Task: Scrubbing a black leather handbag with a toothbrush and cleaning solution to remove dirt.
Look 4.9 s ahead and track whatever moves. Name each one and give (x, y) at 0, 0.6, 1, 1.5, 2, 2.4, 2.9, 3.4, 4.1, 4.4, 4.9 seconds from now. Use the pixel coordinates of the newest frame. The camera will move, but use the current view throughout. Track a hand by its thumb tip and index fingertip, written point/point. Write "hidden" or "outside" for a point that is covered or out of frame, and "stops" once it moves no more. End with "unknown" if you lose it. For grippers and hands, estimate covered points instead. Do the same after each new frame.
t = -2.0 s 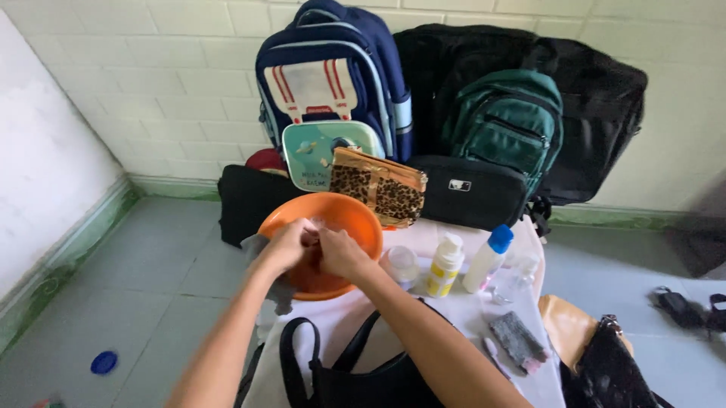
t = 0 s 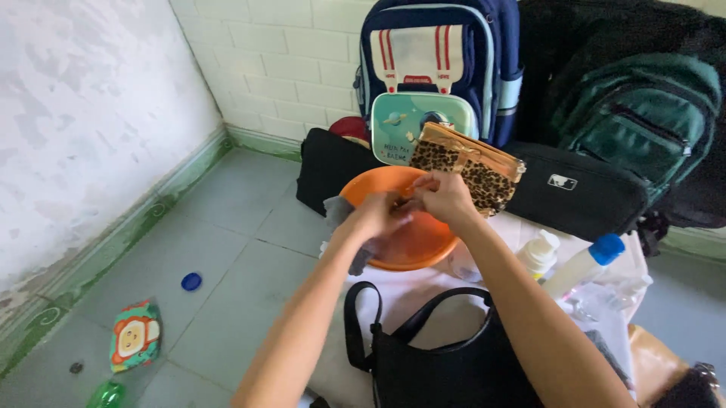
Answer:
grey and pink cleaning cloth: (403, 206) (389, 218) (389, 224) (398, 211) (382, 210) (397, 207) (397, 209) (390, 199) (396, 212) (397, 212) (390, 204)
left hand: (411, 212)/(406, 208) (383, 205)/(386, 206) (377, 220)/(381, 216) (385, 202)/(382, 191) (395, 201)/(394, 195) (388, 183)/(392, 186) (400, 184)/(398, 182) (369, 202)/(372, 180) (400, 202)/(404, 215) (390, 213)/(388, 222) (397, 184)/(385, 192)
right hand: (417, 190)/(417, 186) (416, 210)/(410, 209) (395, 205)/(404, 211) (398, 185)/(405, 179) (400, 200)/(398, 185) (418, 186)/(415, 179) (409, 191)/(406, 174) (401, 199)/(400, 190) (399, 197)/(396, 202) (403, 199)/(408, 214) (398, 214)/(388, 173)

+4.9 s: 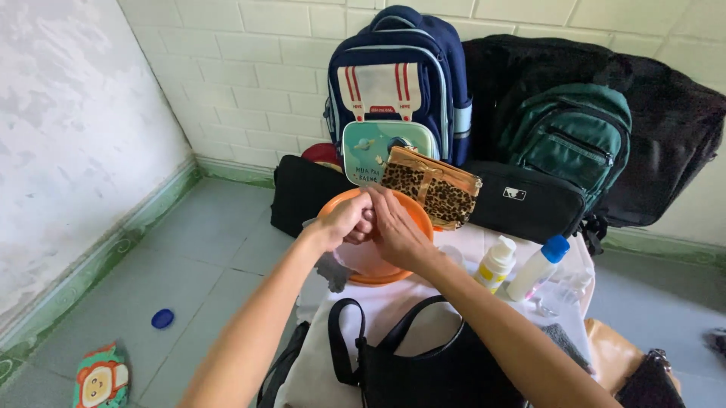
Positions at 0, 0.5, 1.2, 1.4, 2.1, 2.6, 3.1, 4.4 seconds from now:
grey and pink cleaning cloth: (370, 221) (370, 223) (371, 224) (371, 225) (363, 224) (361, 209) (420, 373) outside
left hand: (375, 203)/(364, 210) (362, 217)/(363, 224) (362, 218)/(361, 224) (361, 216)/(361, 217) (348, 204)/(345, 214) (351, 207)/(347, 220) (411, 391)/(410, 382) outside
right hand: (378, 230)/(366, 192) (368, 236)/(373, 229) (370, 221)/(382, 221) (366, 232)/(378, 226) (384, 206)/(387, 212) (375, 218)/(370, 215) (434, 372)/(423, 361) outside

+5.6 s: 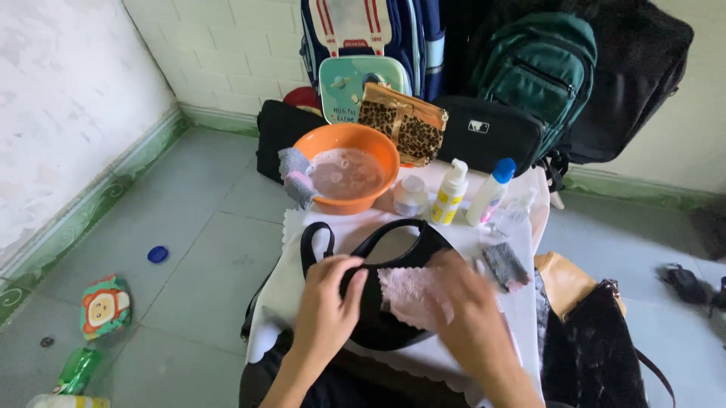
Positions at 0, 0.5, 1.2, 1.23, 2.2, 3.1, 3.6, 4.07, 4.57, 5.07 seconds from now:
grey and pink cleaning cloth: (414, 295) (420, 249) (372, 307) (364, 303) (402, 327) (428, 262) (378, 294) (411, 347) (419, 378) outside
left hand: (367, 279)/(363, 261) (372, 348)/(333, 255) (353, 329)/(334, 263) (352, 329)/(334, 263) (369, 349)/(335, 264) (369, 352)/(331, 263) (355, 331)/(337, 275) (363, 353)/(336, 269) outside/(402, 369) (374, 402)/(358, 387)
right hand: (429, 297)/(431, 273) (410, 268)/(419, 231) (306, 357)/(340, 293) (303, 349)/(333, 288) (371, 406)/(382, 314) (419, 287)/(430, 246) (312, 354)/(347, 288) (410, 391)/(378, 358) (451, 357)/(430, 366) outside/(428, 367)

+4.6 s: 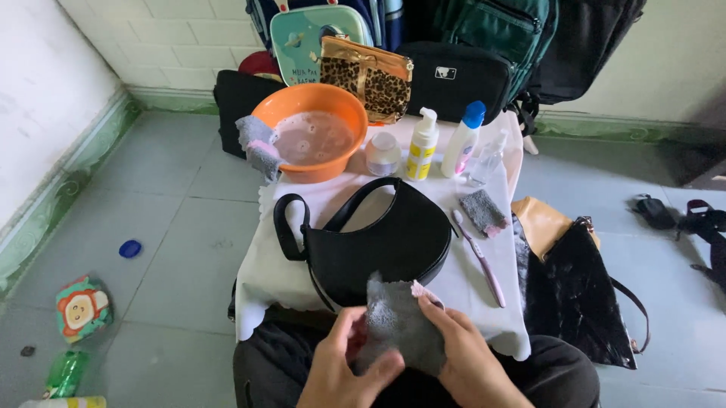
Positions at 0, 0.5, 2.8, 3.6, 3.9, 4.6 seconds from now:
grey and pink cleaning cloth: (402, 323) (397, 353) (303, 173) stops
small white jar: (382, 154) (382, 154) (383, 154) (369, 216) (339, 230) (337, 243)
pink and white toothbrush: (479, 257) (479, 257) (479, 257) (481, 251) (462, 259) (389, 287)
left hand: (402, 357)/(384, 317) (362, 352)/(345, 342) (392, 173)/(363, 141) (366, 236)/(363, 196) (342, 250)/(341, 219) (335, 267)/(334, 232)
right hand: (430, 299)/(412, 311) (395, 372)/(410, 313) (453, 374)/(443, 376) (486, 270)/(492, 260) (516, 290)/(523, 286) (428, 314)/(411, 291)

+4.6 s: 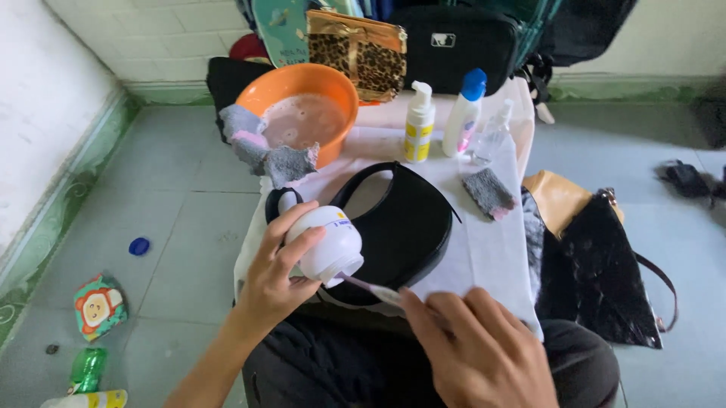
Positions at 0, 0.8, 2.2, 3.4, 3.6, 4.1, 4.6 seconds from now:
small white jar: (326, 244) (321, 231) (360, 243) (380, 136) (386, 136) (377, 135) (377, 135)
pink and white toothbrush: (383, 294) (426, 287) (450, 287) (485, 291) (501, 306) (466, 207) (470, 219)
left hand: (329, 266)/(321, 232) (329, 255)/(309, 204) (365, 273)/(364, 212) (381, 158)/(372, 111) (383, 150)/(378, 107) (356, 155)/(352, 122) (298, 211)/(303, 202)
right hand: (427, 323)/(408, 298) (464, 313)/(442, 298) (479, 318)/(467, 305) (516, 324)/(495, 316) (527, 338)/(505, 325) (497, 229)/(486, 208) (494, 243)/(478, 223)

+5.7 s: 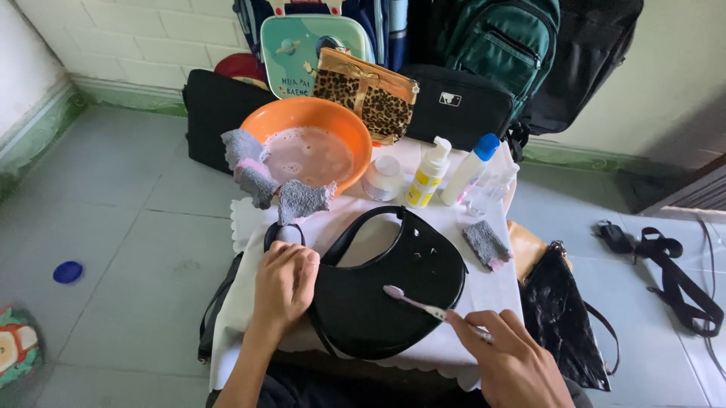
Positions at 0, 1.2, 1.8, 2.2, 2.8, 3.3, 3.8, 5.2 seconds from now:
pink and white toothbrush: (431, 309) (447, 316) (462, 243) (458, 242) (448, 241) (452, 252) (449, 226) (460, 216)
right hand: (491, 355)/(448, 320) (493, 365)/(467, 336) (513, 273)/(482, 244) (508, 267)/(473, 242) (484, 256)/(454, 236) (502, 264)/(464, 249) (487, 246)/(457, 222) (498, 235)/(474, 214)

